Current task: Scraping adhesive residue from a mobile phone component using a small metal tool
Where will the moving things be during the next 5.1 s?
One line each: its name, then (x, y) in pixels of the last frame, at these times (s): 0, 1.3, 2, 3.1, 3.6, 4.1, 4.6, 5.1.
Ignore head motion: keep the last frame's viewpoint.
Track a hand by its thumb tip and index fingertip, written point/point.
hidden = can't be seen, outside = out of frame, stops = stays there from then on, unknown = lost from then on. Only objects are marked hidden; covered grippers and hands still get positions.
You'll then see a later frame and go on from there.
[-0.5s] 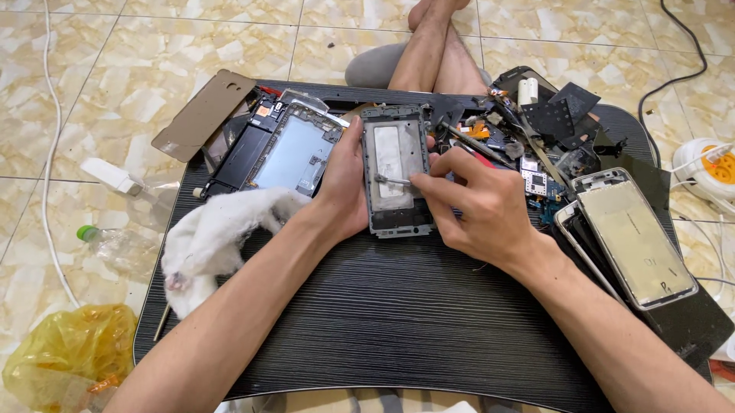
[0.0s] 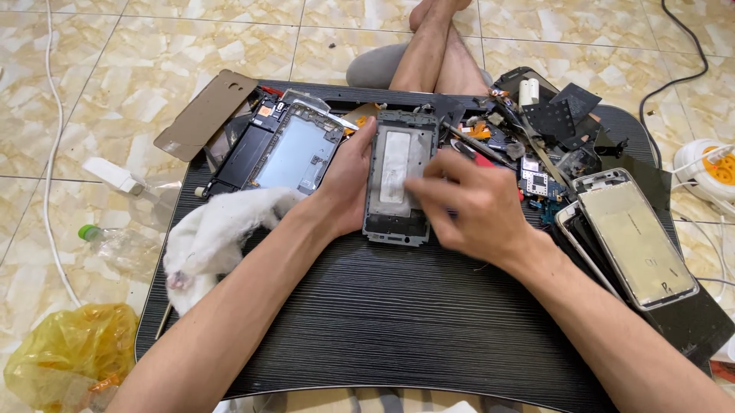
gray phone midframe: (401, 178) (402, 172) (398, 168) (389, 163) (385, 162) (386, 155) (372, 145) (377, 149)
small metal scraping tool: (411, 189) (411, 132) (417, 134) (426, 125) (420, 160) (431, 157) (418, 172) (431, 153)
left hand: (380, 116)/(426, 131) (375, 115)/(413, 124) (362, 109)/(410, 117) (356, 105)/(415, 112) (347, 104)/(408, 109) (338, 104)/(406, 105) (325, 104)/(392, 98) (329, 111)/(396, 105)
right hand: (423, 185)/(411, 192) (428, 140)/(416, 136) (430, 142)/(418, 137) (444, 133)/(431, 134) (439, 161)/(425, 160) (445, 160)/(431, 160) (433, 176)/(420, 175) (452, 156)/(433, 154)

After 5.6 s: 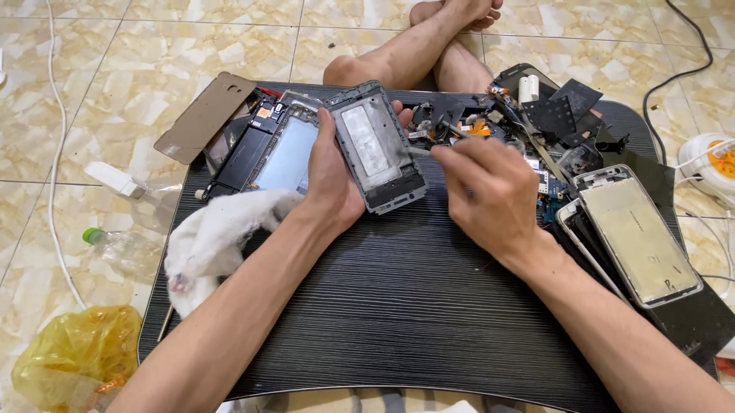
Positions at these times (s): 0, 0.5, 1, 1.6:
small metal scraping tool: (428, 153) (420, 173) (420, 175) (430, 164)
right hand: (447, 154)/(429, 153) (442, 175)/(421, 178) (441, 177)/(423, 178) (453, 166)/(433, 167)

